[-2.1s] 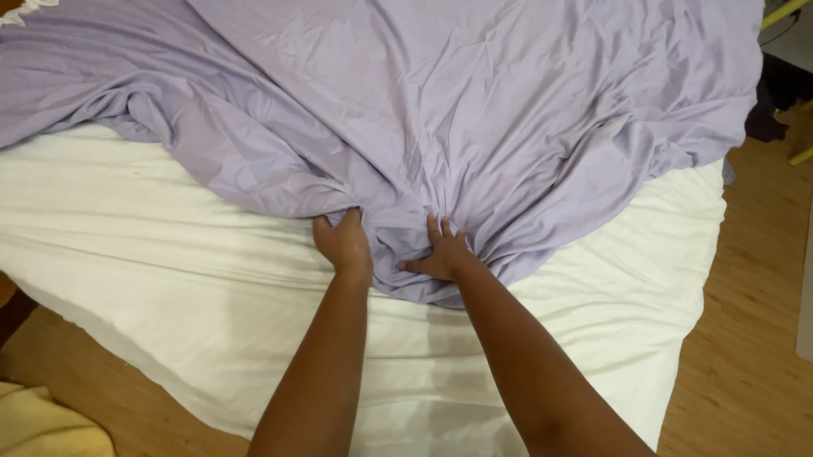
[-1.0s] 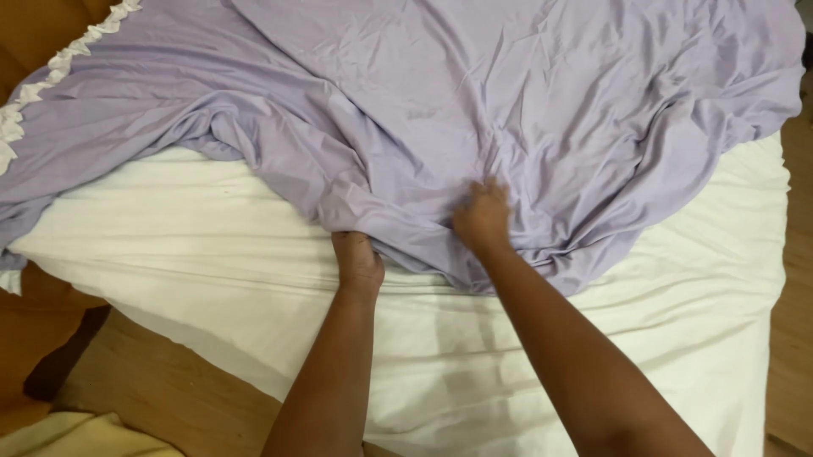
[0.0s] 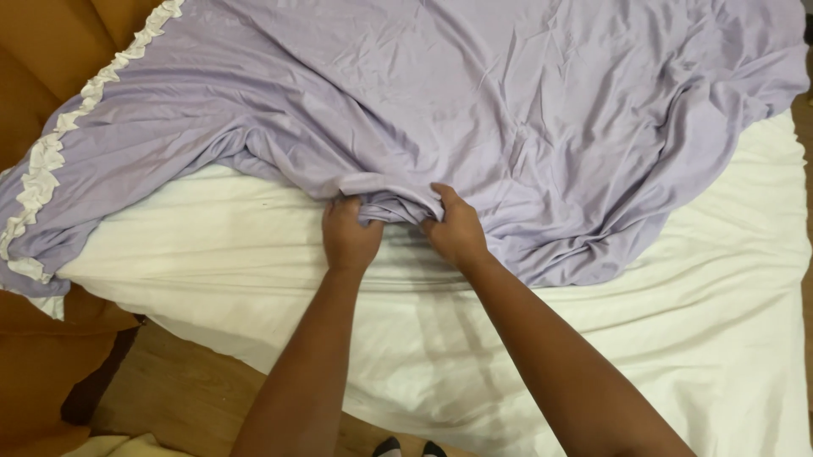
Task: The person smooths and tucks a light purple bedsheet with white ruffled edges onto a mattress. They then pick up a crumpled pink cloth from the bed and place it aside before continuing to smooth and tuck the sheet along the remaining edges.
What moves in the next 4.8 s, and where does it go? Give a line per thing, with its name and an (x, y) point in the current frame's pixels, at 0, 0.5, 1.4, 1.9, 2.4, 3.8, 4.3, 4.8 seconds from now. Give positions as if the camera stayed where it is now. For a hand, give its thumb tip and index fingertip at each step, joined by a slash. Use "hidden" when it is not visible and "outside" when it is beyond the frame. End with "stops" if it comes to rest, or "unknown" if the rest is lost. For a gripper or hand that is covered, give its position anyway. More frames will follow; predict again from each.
light purple bedsheet with white ruffles: (470, 112) (454, 101) (428, 98) (414, 110) (409, 119) (362, 145) (356, 142) (356, 138)
left hand: (381, 211)/(363, 191) (368, 239)/(357, 217) (285, 239)/(284, 219) (267, 249)/(274, 242) (253, 256)/(260, 241) (202, 256)/(221, 232) (212, 281)/(201, 254) (224, 299)/(207, 278)
right hand: (426, 223)/(432, 190) (377, 247)/(365, 220) (370, 261)/(361, 222) (311, 255)/(314, 247) (337, 251)/(336, 241) (245, 294)/(241, 245) (241, 291)/(247, 254) (241, 275)/(268, 255)

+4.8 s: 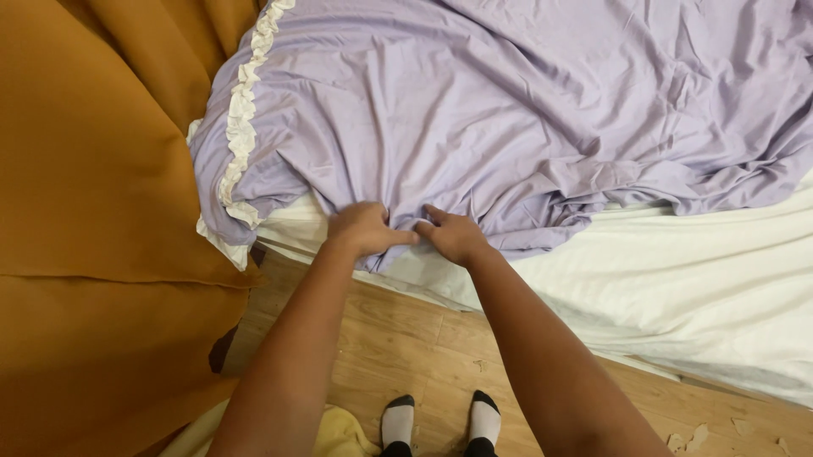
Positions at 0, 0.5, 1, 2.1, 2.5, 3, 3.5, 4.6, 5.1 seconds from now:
light purple bedsheet with white ruffles: (546, 79) (558, 75) (558, 74) (539, 73) (534, 78) (525, 86) (518, 94) (510, 93) (494, 100)
left hand: (414, 247)/(381, 231) (345, 223)/(317, 187) (352, 218)/(330, 187) (437, 236)/(430, 197) (491, 270)/(497, 220) (484, 241)/(491, 234) (542, 255)/(512, 253) (534, 257)/(543, 266) (526, 289)/(522, 276)
right hand: (420, 225)/(427, 208) (426, 224)/(432, 216) (430, 256)/(435, 212) (434, 255)/(430, 225) (523, 235)/(513, 227) (549, 239)/(544, 235) (541, 273)/(552, 268) (572, 245)/(562, 224) (619, 257)/(618, 237)

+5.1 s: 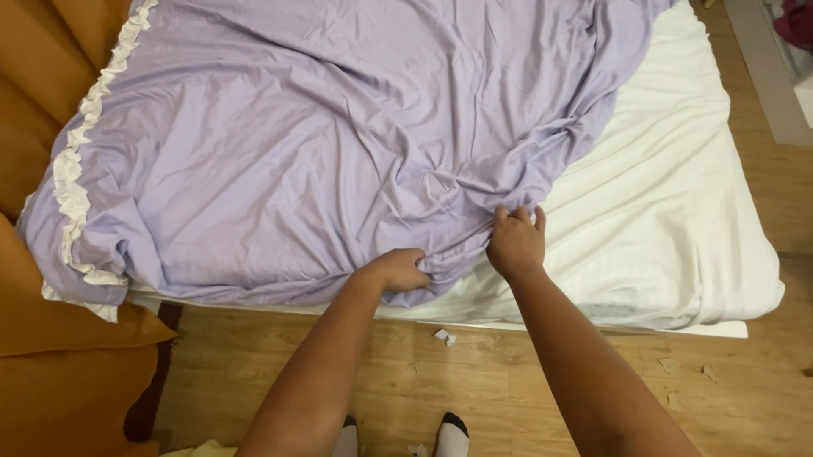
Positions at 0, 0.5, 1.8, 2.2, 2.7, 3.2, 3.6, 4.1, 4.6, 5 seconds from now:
light purple bedsheet with white ruffles: (356, 112) (360, 111) (355, 114) (358, 121) (361, 123) (366, 130) (371, 134) (373, 135) (383, 128) (383, 127)
left hand: (424, 280)/(425, 268) (433, 279)/(425, 217) (394, 241)/(398, 232) (408, 237)/(403, 229) (368, 267)/(364, 238) (346, 262)/(349, 267) (293, 236)/(288, 219) (310, 258)/(297, 195) (304, 266)/(309, 217) (296, 232)/(294, 216)
right hand: (503, 232)/(501, 215) (512, 246)/(513, 235) (466, 246)/(462, 237) (470, 252)/(463, 239) (411, 251)/(414, 232) (395, 246)/(394, 226) (358, 259)/(363, 202) (354, 275)/(363, 211) (363, 277)/(365, 217) (356, 262)/(370, 217)

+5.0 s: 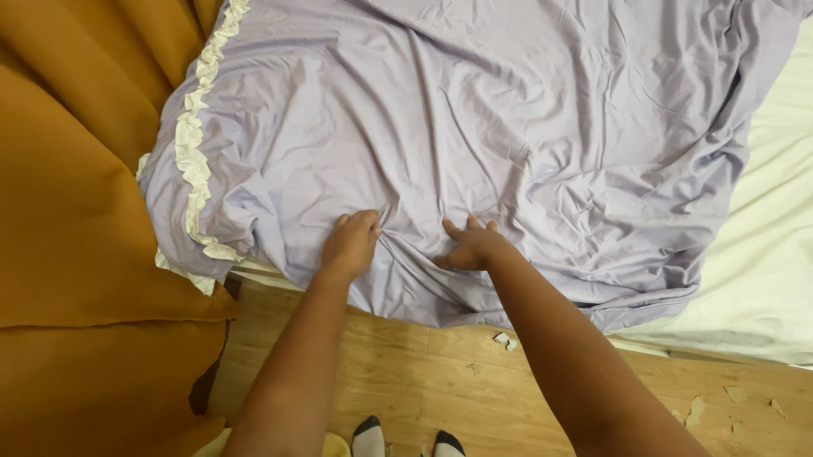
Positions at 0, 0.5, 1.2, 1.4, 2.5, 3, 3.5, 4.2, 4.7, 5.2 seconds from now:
light purple bedsheet with white ruffles: (476, 133) (483, 131) (494, 117) (493, 116) (505, 112) (508, 114) (498, 114) (502, 109) (497, 104) (506, 112)
left hand: (380, 231)/(378, 215) (366, 247)/(375, 245) (383, 236)/(345, 168) (390, 237)/(350, 170) (378, 217)/(336, 167) (343, 195)/(325, 162) (285, 212)/(288, 192) (266, 204)/(259, 200) (271, 207)/(258, 170) (249, 214)/(242, 211)
right hand: (432, 266)/(444, 220) (438, 240)/(446, 224) (413, 239)/(425, 157) (420, 242)/(439, 170) (427, 249)/(445, 181) (425, 220)/(434, 189) (331, 220)/(330, 178) (329, 225)/(332, 179) (373, 210)/(382, 205) (371, 219)/(378, 215)

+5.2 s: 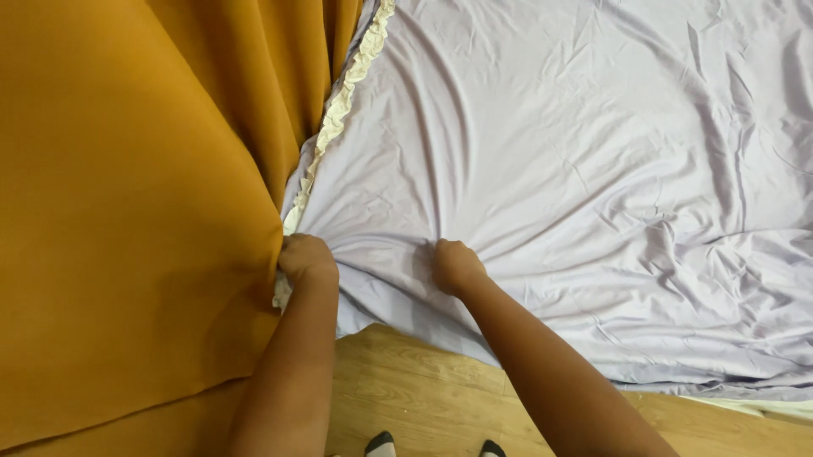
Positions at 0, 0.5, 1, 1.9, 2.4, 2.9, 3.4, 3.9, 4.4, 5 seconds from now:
light purple bedsheet with white ruffles: (584, 168) (590, 171) (589, 172) (603, 140) (623, 83) (639, 40) (598, 18) (551, 17) (548, 24) (553, 23)
left hand: (310, 249)/(302, 245) (397, 273)/(403, 237) (406, 291)/(412, 285) (432, 195)/(414, 146) (455, 121)/(442, 83) (463, 77)/(449, 40) (460, 74)/(451, 33) (447, 56)/(438, 18) (458, 35)/outside (461, 40)/(449, 4)
right hand: (437, 264)/(443, 260) (471, 250)/(482, 228) (486, 267)/(480, 249) (462, 216)/(502, 164) (464, 149)/(500, 97) (480, 95)/(508, 43) (471, 80)/(497, 29) (450, 75)/(483, 20) (448, 81)/(481, 23) (448, 74)/(483, 23)

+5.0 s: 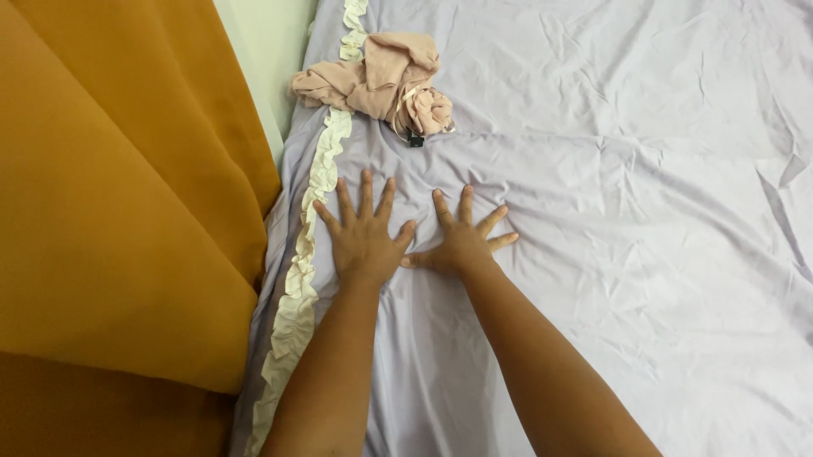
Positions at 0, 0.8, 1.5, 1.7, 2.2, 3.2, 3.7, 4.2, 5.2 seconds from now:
light purple bedsheet with white ruffles: (565, 260) (548, 235) stops
crumpled pink cloth: (381, 85) (381, 85) (381, 85) (382, 80) (396, 105) (467, 249) (512, 388) outside outside
left hand: (413, 223)/(389, 179) (410, 220)/(388, 180) (415, 217)/(394, 179) (415, 216)/(394, 177) (410, 214)/(385, 177) (463, 300)/(455, 270) (481, 370)/(488, 329) outside/(482, 413) outside
right hand: (402, 270)/(439, 193) (411, 189)/(420, 139) (416, 193)/(418, 145) (419, 178)/(431, 133) (453, 219)/(443, 215) (483, 332)/(478, 293) (509, 393)/(513, 327) outside/(474, 413) outside

